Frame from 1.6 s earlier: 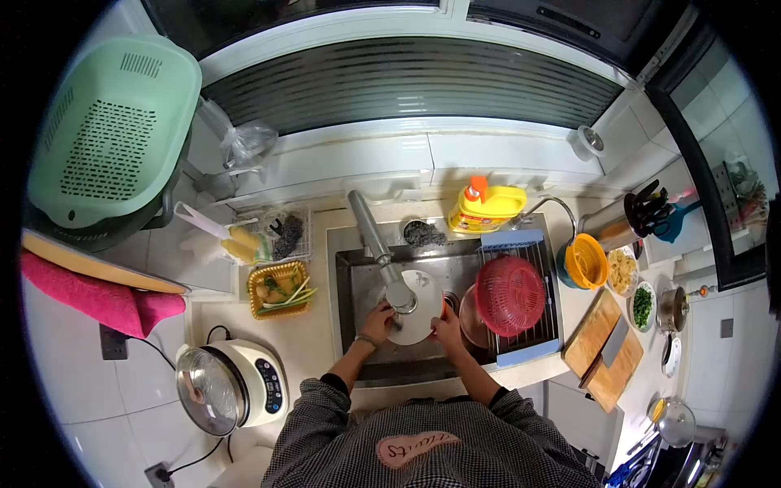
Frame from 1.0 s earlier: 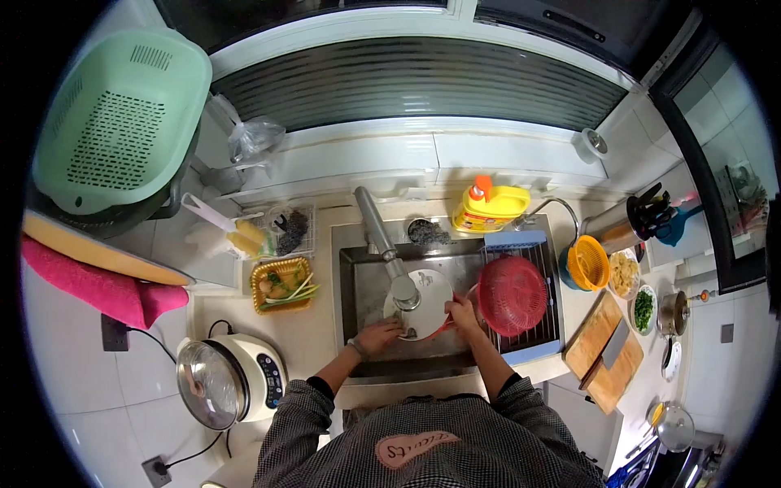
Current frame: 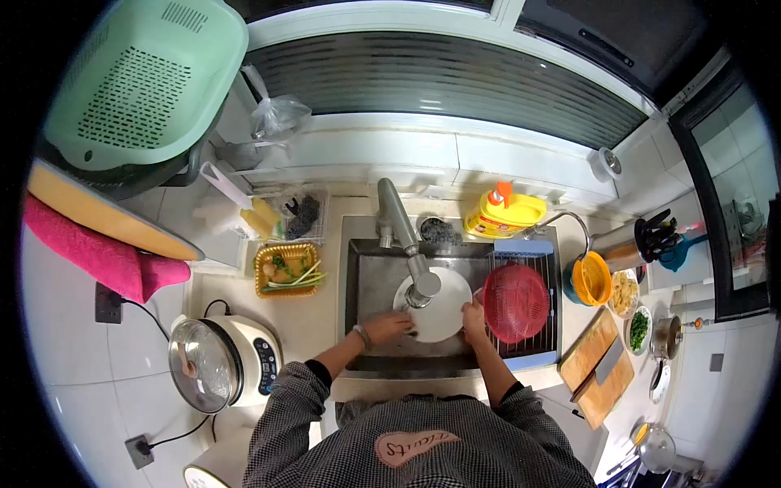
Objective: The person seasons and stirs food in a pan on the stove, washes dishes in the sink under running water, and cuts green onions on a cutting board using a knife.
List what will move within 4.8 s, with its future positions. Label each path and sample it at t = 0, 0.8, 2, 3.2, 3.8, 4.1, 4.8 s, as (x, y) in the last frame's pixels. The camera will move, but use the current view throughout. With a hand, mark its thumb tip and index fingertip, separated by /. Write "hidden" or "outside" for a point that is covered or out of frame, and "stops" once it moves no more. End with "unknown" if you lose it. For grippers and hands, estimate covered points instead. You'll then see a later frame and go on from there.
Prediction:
orange bowl with white interior: (433, 305) (429, 313) (426, 307) (427, 310) (412, 319) (420, 318) (427, 312)
gray dishcloth: (409, 322) (403, 310) (434, 332) (440, 323) hidden hidden hidden
left hand: (399, 332)/(412, 324) (406, 325)/(412, 318) (428, 335)/(437, 327) (440, 334)/(439, 320) (406, 329)/(403, 316) (395, 304)/(401, 303) (435, 320)/(438, 305)
right hand: (461, 306)/(455, 299) (456, 301)/(452, 295) (458, 299)/(451, 299) (451, 291)/(455, 291) (418, 285)/(420, 284) (450, 298)/(440, 297) (432, 321)/(434, 301)

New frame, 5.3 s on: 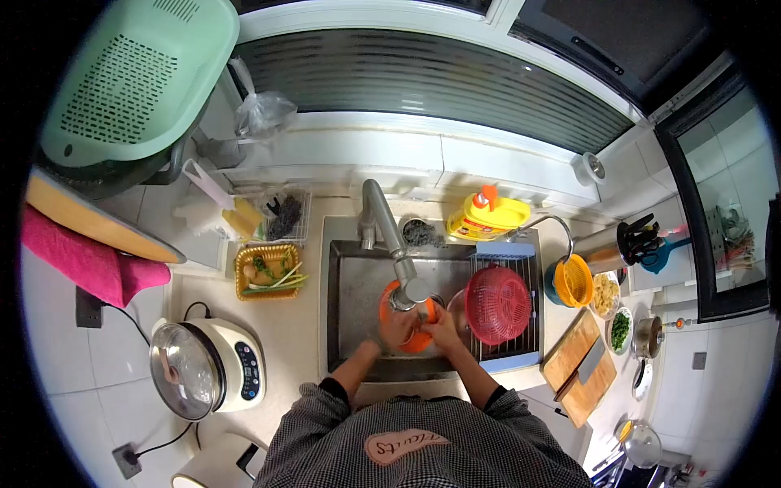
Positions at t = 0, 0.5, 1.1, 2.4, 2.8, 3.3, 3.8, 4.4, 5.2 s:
orange bowl with white interior: (409, 317) (413, 323) (413, 313) (407, 319) (403, 299) (401, 322) (390, 319) (400, 321) (399, 311)
gray dishcloth: hidden hidden hidden hidden hidden hidden hidden (386, 295) (414, 327)
left hand: (413, 311)/(416, 295) (408, 293)/(407, 281) (379, 289)/(383, 285) (412, 300)/(411, 282) (417, 316)/(408, 300) (371, 318)/(369, 309) (354, 310)/(360, 305) (401, 304)/(400, 294) (417, 318)/(422, 307)
right hand: (417, 328)/(418, 305) (420, 332)/(420, 311) (434, 321)/(432, 304) (431, 308)/(426, 301) (409, 311)/(406, 305) (392, 319)/(391, 310) (424, 316)/(424, 300) (420, 309)/(426, 300) (426, 298)/(430, 292)

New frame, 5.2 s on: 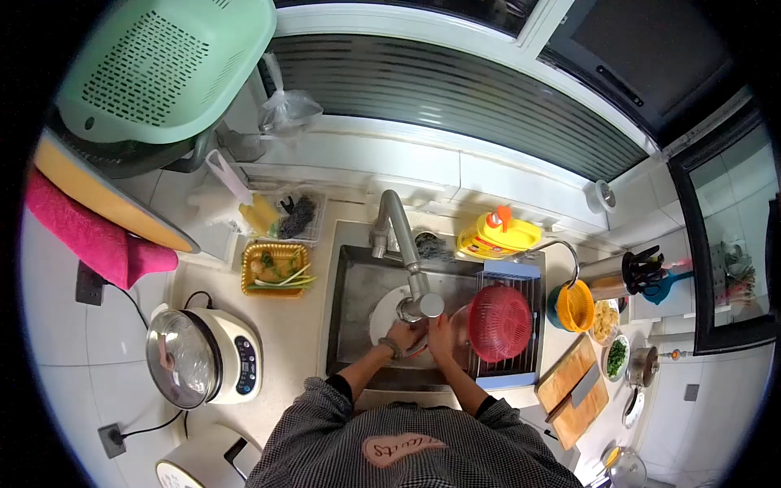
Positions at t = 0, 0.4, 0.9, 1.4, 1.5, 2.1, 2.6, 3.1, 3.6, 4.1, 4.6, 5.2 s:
orange bowl with white interior: (403, 321) (403, 331) (410, 327) (417, 324) (412, 330) (390, 316) (401, 322) (400, 314) (394, 318) (434, 310) (428, 312) (404, 326)
gray dishcloth: (416, 338) (396, 298) (392, 302) (391, 314) (383, 310) (354, 312) (409, 337) (407, 332) (405, 327) (403, 322) (395, 324) hidden
left hand: (420, 330)/(425, 320) (404, 318)/(407, 312) (403, 315)/(405, 307) (395, 328)/(393, 321) (387, 315)/(382, 307) (360, 319)/(352, 298) (418, 329)/(411, 299) (402, 338)/(393, 323) (380, 321)/(376, 307) (418, 327)/(413, 317) (413, 311)/(412, 299) (376, 318)/(371, 307)
right hand: (431, 312)/(435, 305) (428, 316)/(435, 308) (432, 313)/(440, 304) (446, 310)/(441, 307) (443, 316)/(437, 315) (419, 311)/(417, 302) (424, 315)/(430, 309) (391, 312)/(399, 306) (419, 308)/(424, 303) (446, 311)/(444, 302) (435, 315)/(432, 307) (411, 323)/(413, 321)

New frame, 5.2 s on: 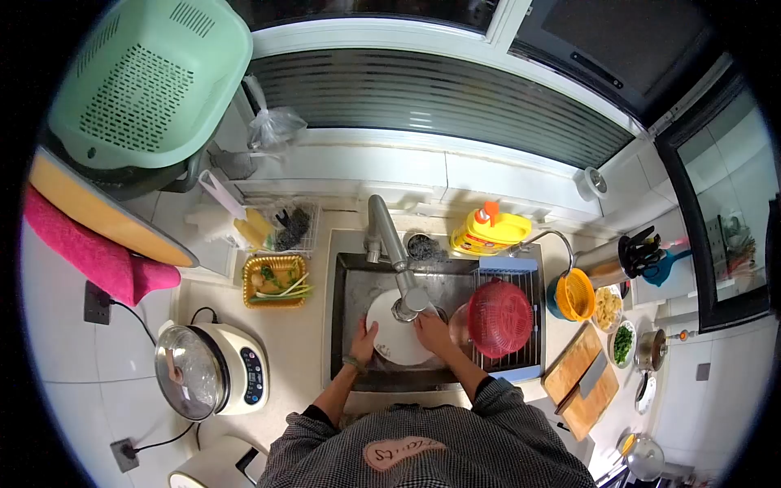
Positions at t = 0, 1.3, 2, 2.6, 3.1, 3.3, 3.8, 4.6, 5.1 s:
orange bowl with white interior: (404, 327) (402, 318) (458, 311) (450, 322) (445, 325) (444, 327) (442, 328) (426, 332) (405, 329)
gray dishcloth: hidden (362, 314) (401, 327) (384, 334) (360, 324) (360, 324) (367, 345) (305, 226) (318, 234)
left hand: (375, 322)/(370, 312) (384, 324)/(368, 309) (396, 307)/(406, 306) (382, 315)/(384, 319) (362, 310)/(367, 311) (359, 309)/(367, 313) (355, 319)/(365, 327) (307, 236)/(298, 222) (341, 254)/(329, 242)
right hand: (411, 324)/(412, 322) (428, 320)/(430, 307) (485, 309)/(488, 299) (477, 320)/(479, 308) (469, 323)/(473, 311) (467, 324)/(472, 312) (466, 326)/(470, 314) (447, 324)/(448, 313) (429, 333)/(427, 326)

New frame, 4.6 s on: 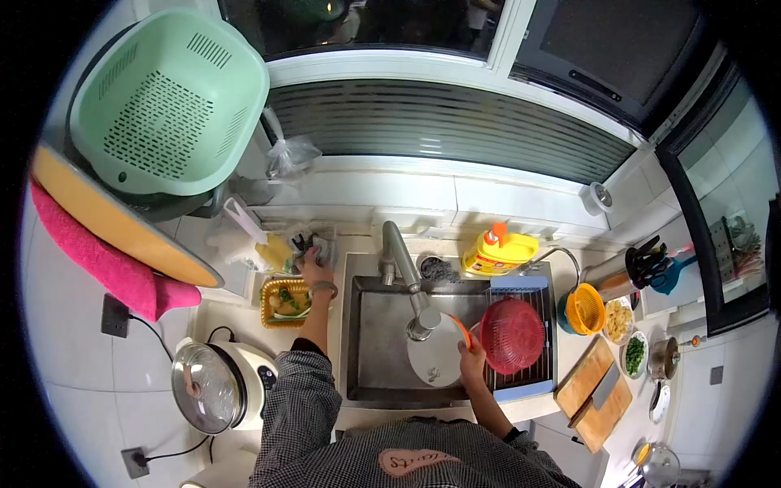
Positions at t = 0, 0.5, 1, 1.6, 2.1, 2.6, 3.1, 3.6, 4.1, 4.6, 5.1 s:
orange bowl with white interior: (439, 350) (419, 348) (418, 335) (414, 333) (411, 339) (428, 338) (418, 338) (417, 347) (420, 344) (420, 335) (424, 340)
left hand: (324, 260)/(315, 246) (357, 277)/(345, 265) (396, 338)/(384, 326) (420, 352)/(417, 348) (390, 337)/(393, 332) (434, 332)/(431, 318) (404, 337)/(407, 333) (389, 343)/(392, 340) (388, 344)/(387, 345) (392, 343)/(387, 323) (391, 327)/(386, 326)
right hand: (460, 342)/(461, 332) (442, 352)/(441, 345) (439, 344)/(441, 334) (404, 333)/(419, 315) (441, 327)/(434, 325) (444, 332)/(443, 328) (412, 361)/(411, 352) (404, 371)/(395, 360) (451, 346)/(455, 330) (447, 348)/(451, 326) (441, 366)/(442, 354)

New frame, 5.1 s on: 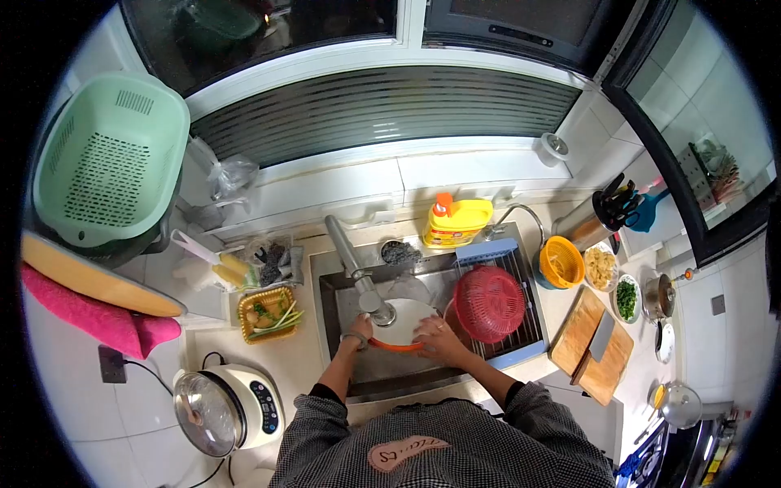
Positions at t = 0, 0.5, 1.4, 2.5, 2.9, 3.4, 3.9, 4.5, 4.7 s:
orange bowl with white interior: (400, 325) (396, 322) (423, 320) (457, 313) (452, 319) (448, 362) (446, 367) (431, 349) (416, 350)
left hand: (368, 319)/(364, 318) (363, 289)/(365, 292) (414, 337)/(400, 317) (409, 310)/(405, 287) (419, 321)/(418, 295) (421, 379)/(441, 368) (422, 377)/(441, 362) (402, 358)/(393, 348) (414, 361)/(404, 348)
right hand: (419, 347)/(417, 335) (397, 318)/(394, 313) (419, 362)/(411, 353) (470, 258)/(475, 242) (464, 266)/(463, 254) (467, 339)/(458, 326) (456, 359)/(446, 345) (470, 340)/(467, 324) (458, 340)/(453, 324)

